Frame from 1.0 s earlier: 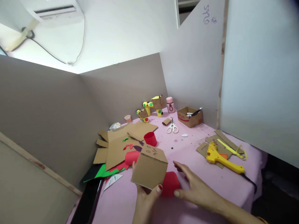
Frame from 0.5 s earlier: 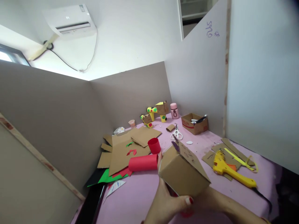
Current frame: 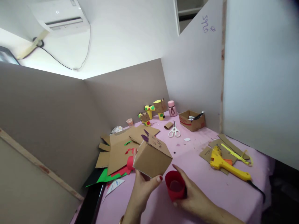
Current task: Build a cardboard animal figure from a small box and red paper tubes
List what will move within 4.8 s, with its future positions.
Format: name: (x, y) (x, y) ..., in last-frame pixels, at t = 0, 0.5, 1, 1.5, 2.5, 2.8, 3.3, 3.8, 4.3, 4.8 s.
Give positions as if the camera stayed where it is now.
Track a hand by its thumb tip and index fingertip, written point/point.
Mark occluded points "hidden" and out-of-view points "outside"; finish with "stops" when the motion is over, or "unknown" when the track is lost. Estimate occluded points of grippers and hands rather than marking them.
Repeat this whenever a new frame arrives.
cardboard box head with ears and drawn face: (152, 157) (171, 166) (178, 172) (178, 173) (174, 172) (174, 173) (176, 173) (177, 174) (175, 172) (167, 168)
short red paper tube: (176, 186) (178, 197) stops
left hand: (160, 173)/(138, 151) (180, 189)/(147, 159) (186, 202)/(154, 167) (185, 205)/(155, 167) (180, 197)/(149, 167) (179, 199)/(147, 168) (183, 209)/(152, 172) (184, 212)/(153, 173) (181, 195)/(149, 166) (171, 184)/(143, 164)
right hand: (178, 204)/(172, 166) (195, 170)/(191, 160) (195, 172)/(188, 164) (194, 173)/(186, 169) (193, 170)/(184, 165) (196, 170)/(184, 165) (197, 173)/(187, 165) (190, 190)/(183, 152) (193, 193)/(181, 153) (202, 165)/(188, 149)

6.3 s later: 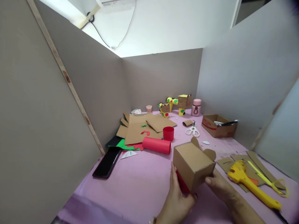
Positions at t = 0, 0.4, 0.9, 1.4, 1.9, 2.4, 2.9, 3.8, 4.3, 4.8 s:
cardboard box head with ears and drawn face: (193, 166) (193, 166) (191, 163) (188, 160) (188, 160) (188, 158) (151, 162) (156, 167) (158, 169) (165, 178)
left hand: (195, 199)/(173, 160) (195, 198)/(175, 160) (198, 195)/(170, 159) (186, 192)/(160, 160) (168, 175)/(155, 161) (192, 175)/(166, 140) (143, 167)/(153, 160) (149, 172)/(158, 164) (146, 172)/(162, 170) (151, 188)/(161, 181)
right hand: (206, 177)/(192, 151) (202, 177)/(191, 150) (196, 175)/(199, 146) (222, 175)/(215, 153) (215, 191)/(207, 184) (210, 193)/(203, 190) (198, 187)/(197, 171) (245, 174)/(245, 167) (239, 180)/(240, 173) unknown

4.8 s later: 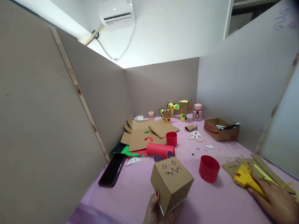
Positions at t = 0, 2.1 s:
cardboard box head with ears and drawn face: (171, 184) (199, 142)
left hand: (158, 193)/(168, 186) (212, 158)/(182, 136)

